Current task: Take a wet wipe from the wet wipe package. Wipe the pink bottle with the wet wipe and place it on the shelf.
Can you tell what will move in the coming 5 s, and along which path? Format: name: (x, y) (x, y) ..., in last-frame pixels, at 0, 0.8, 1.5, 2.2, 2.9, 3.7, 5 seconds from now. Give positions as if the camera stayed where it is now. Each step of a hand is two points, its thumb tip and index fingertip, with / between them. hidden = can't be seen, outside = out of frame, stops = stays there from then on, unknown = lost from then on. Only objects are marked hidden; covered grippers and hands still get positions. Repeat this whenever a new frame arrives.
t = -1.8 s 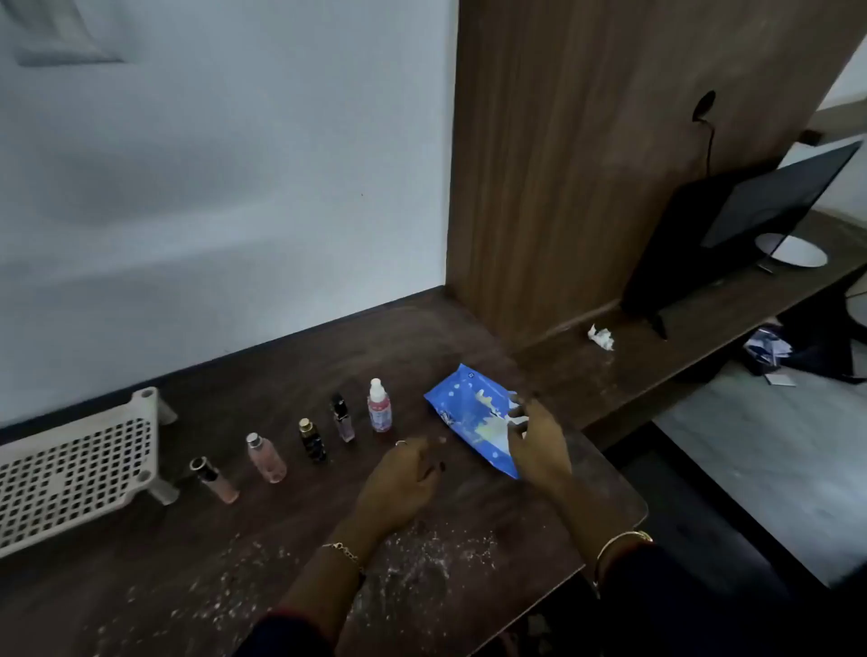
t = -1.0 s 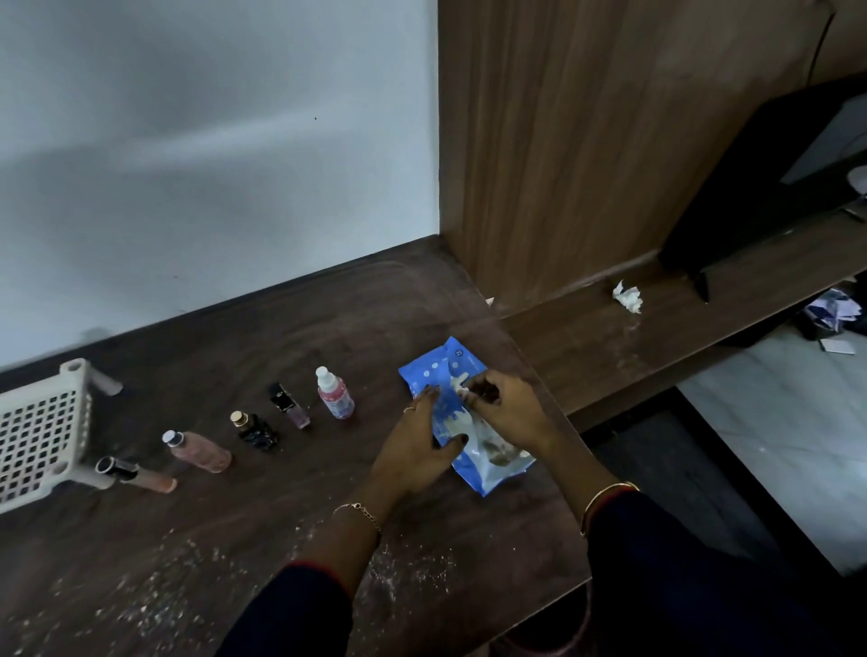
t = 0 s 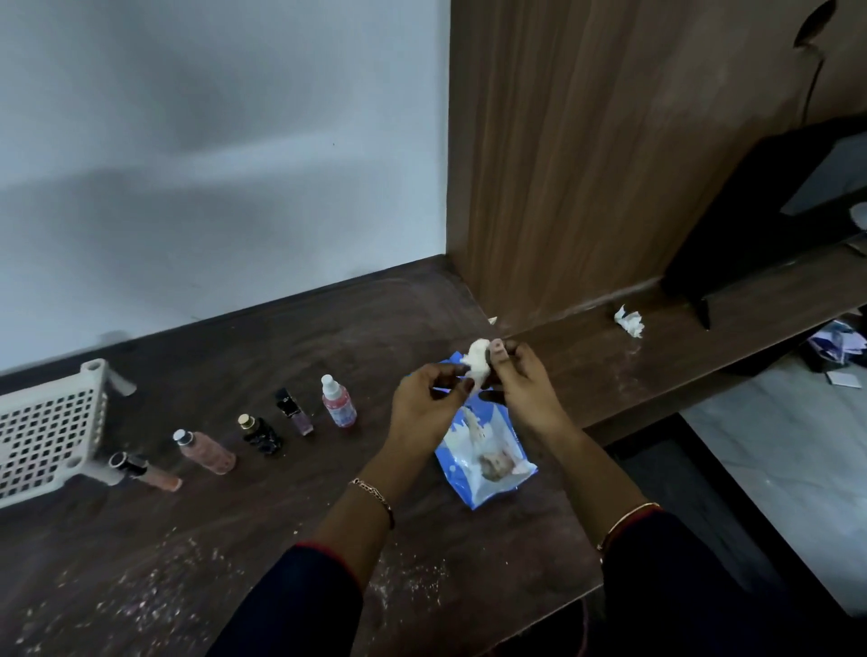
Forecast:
white wet wipe: (477, 362) (386, 372) (352, 400) (271, 490) (220, 524) (237, 514) (239, 537)
pink spray bottle with white cap: (339, 402) (339, 402) (337, 426) (250, 494) (229, 506) (229, 501) (261, 520)
left hand: (471, 379)/(468, 371) (318, 385)/(325, 356) (291, 425)/(292, 409) (180, 523)/(175, 507) (154, 529)/(162, 514) (152, 523)/(158, 517) (205, 517)/(204, 517)
right hand: (493, 344)/(483, 353) (385, 376)/(390, 358) (364, 392)/(358, 382) (278, 498)/(274, 484) (217, 538)/(229, 517) (231, 523)/(242, 504) (231, 541)/(247, 516)

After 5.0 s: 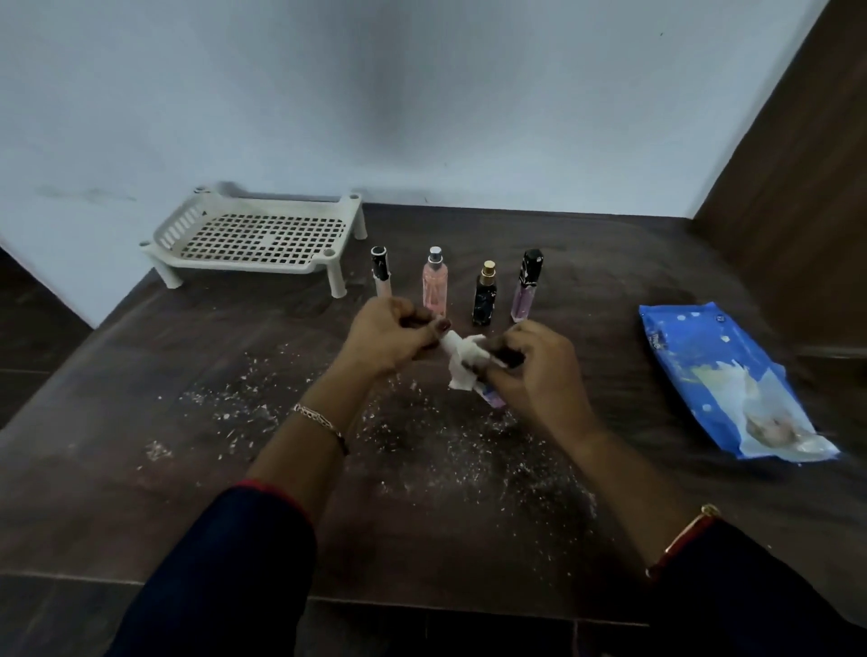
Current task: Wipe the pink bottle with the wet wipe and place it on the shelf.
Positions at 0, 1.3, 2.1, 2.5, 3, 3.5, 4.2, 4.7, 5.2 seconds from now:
white wet wipe: (467, 363) (490, 421) (490, 405) (473, 455) (467, 397) (475, 454) (464, 460) (452, 409) (462, 442)
pink spray bottle with white cap: (473, 371) (469, 400) (477, 403) (472, 391) (466, 402) (463, 404) (457, 404) (452, 406) (442, 401)
left hand: (445, 328)/(442, 329) (462, 364)/(464, 346) (482, 365)/(471, 333) (480, 360)/(469, 328) (470, 366)/(465, 329) (462, 363)/(463, 343) (452, 364)/(456, 343) (470, 362)/(460, 341) (449, 359)/(440, 334)
right hand: (464, 360)/(478, 349) (495, 417)/(507, 410) (506, 406)/(488, 388) (476, 460)/(470, 445) (486, 395)/(466, 383) (494, 465)/(480, 454) (472, 463)/(461, 445) (467, 420)/(456, 406) (482, 449)/(463, 433)

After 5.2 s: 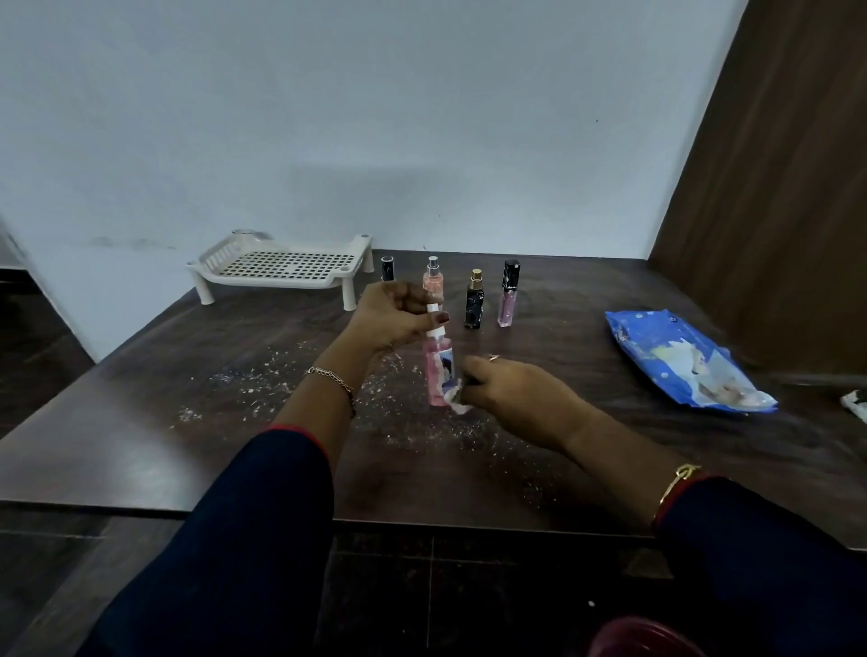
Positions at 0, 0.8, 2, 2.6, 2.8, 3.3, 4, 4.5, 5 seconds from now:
white wet wipe: (457, 398) (423, 358) (413, 392) (435, 385) (414, 401) (425, 403) (421, 361) (443, 413) (415, 369)
pink spray bottle with white cap: (439, 362) (436, 365) (422, 356) (427, 366) (426, 359) (417, 363) (430, 364) (426, 363) (421, 362)
left hand: (444, 322)/(437, 307) (443, 321)/(439, 303) (427, 323)/(423, 305) (431, 328)/(436, 312) (441, 327)/(437, 311) (419, 323)/(414, 308) stops
right hand: (473, 403)/(457, 392) (443, 365)/(432, 352) (438, 389)/(426, 382) (465, 406)/(442, 391) (444, 402)/(428, 396) (449, 412)/(436, 394) (437, 374)/(426, 357) (458, 419)/(436, 403) (430, 379)/(418, 364)

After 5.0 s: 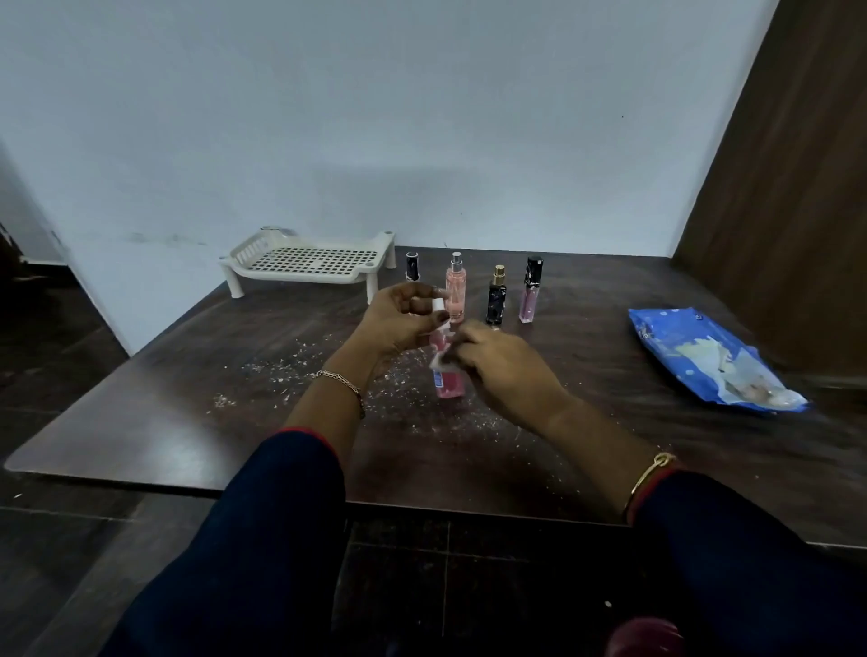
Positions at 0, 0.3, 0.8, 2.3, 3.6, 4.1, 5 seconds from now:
white wet wipe: (440, 360) (448, 401) (438, 386) (486, 367) (451, 353) (469, 340) (456, 345)
left hand: (445, 319)/(445, 300) (448, 320)/(450, 301) (450, 319)/(448, 300) (449, 326)/(453, 299) (452, 328)/(441, 315) (441, 341)/(440, 323) (443, 342)/(437, 323)
right hand: (455, 371)/(444, 356) (478, 411)/(457, 400) (476, 397)/(456, 390) (508, 369)/(487, 365) (451, 351)/(455, 346) (475, 339)/(474, 329) (465, 350)/(459, 359)

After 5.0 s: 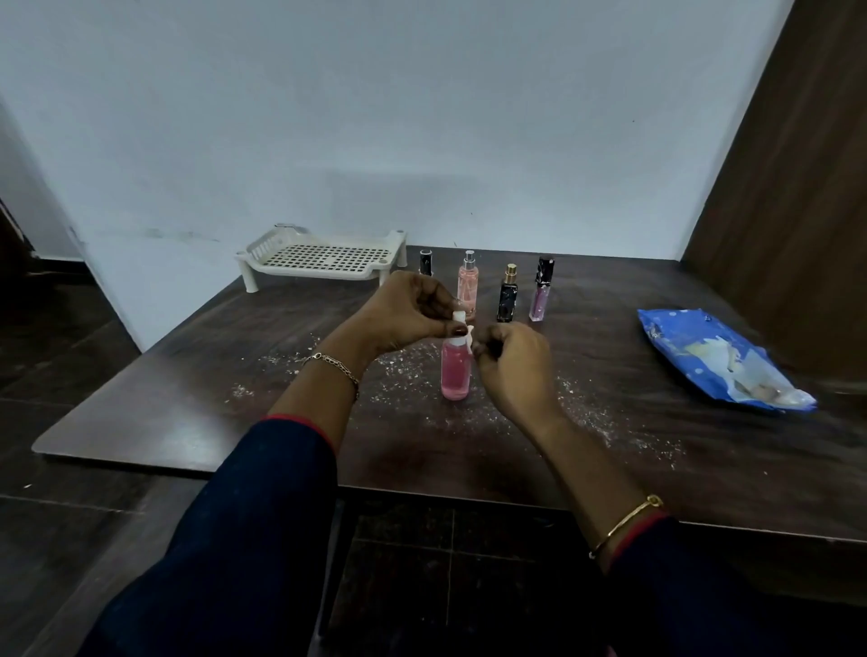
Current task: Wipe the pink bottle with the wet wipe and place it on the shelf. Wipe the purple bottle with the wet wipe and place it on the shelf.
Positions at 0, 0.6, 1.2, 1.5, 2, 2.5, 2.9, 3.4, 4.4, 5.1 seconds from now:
white wet wipe: (471, 340) (465, 387) (468, 355) (484, 376) (470, 356) (476, 376) (482, 345) (420, 305) (413, 304) (569, 274)
pink spray bottle with white cap: (457, 360) (460, 357) (458, 356) (459, 358) (459, 357) (459, 357) (457, 357) (352, 252) (364, 246) (367, 241)
left hand: (458, 336)/(452, 319) (471, 327)/(457, 315) (476, 326)/(453, 317) (477, 331)/(454, 317) (478, 328)/(456, 317) (479, 330)/(461, 316) (472, 322)/(453, 314) (350, 210)/(334, 207) (382, 201)/(350, 176) (540, 241)/(541, 239)
right hand: (479, 345)/(474, 353) (471, 378)/(467, 378) (474, 353)/(470, 346) (495, 372)/(490, 374) (465, 353)/(480, 356) (471, 378)/(483, 377) (484, 346)/(490, 341) (426, 306)/(431, 302) (416, 304)/(422, 299) (576, 272)/(573, 264)

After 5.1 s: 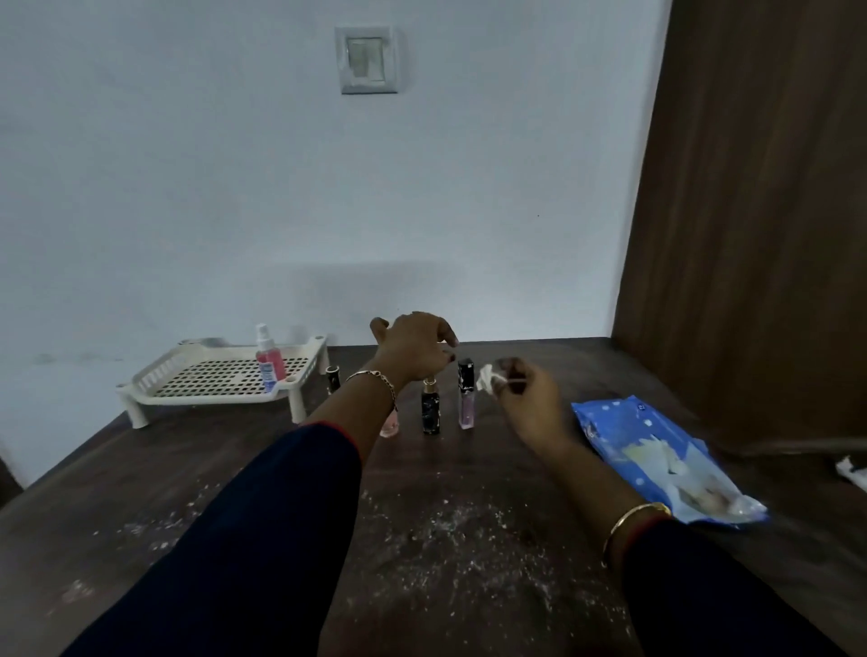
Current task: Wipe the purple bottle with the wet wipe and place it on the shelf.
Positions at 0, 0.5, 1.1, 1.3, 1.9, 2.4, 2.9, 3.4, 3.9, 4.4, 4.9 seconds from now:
white wet wipe: (488, 379) (468, 361) (469, 368) (469, 366) (503, 395) (523, 390) (481, 461) (463, 476) (471, 483) (462, 482) (452, 485)
purple bottle with black cap: (466, 394) (466, 394) (466, 394) (466, 394) (468, 397) (479, 399) (419, 479) (418, 510) (416, 508) (412, 515) (409, 509)
left hand: (453, 347)/(455, 343) (443, 341)/(456, 339) (447, 349)/(462, 359) (443, 346)/(463, 357) (480, 359)/(460, 365) (486, 352)/(467, 360) (437, 423)/(402, 421) (435, 450)/(390, 464) (411, 454)/(411, 442) (436, 483)/(424, 464) (401, 420)/(410, 415)
right hand: (495, 377)/(491, 368) (471, 355)/(470, 351) (474, 365)/(467, 361) (474, 361)/(471, 358) (496, 390)/(507, 391) (517, 384)/(527, 389) (482, 460)/(486, 457) (466, 478)/(469, 468) (474, 486)/(477, 477) (468, 484)/(472, 474) (458, 487)/(463, 477)

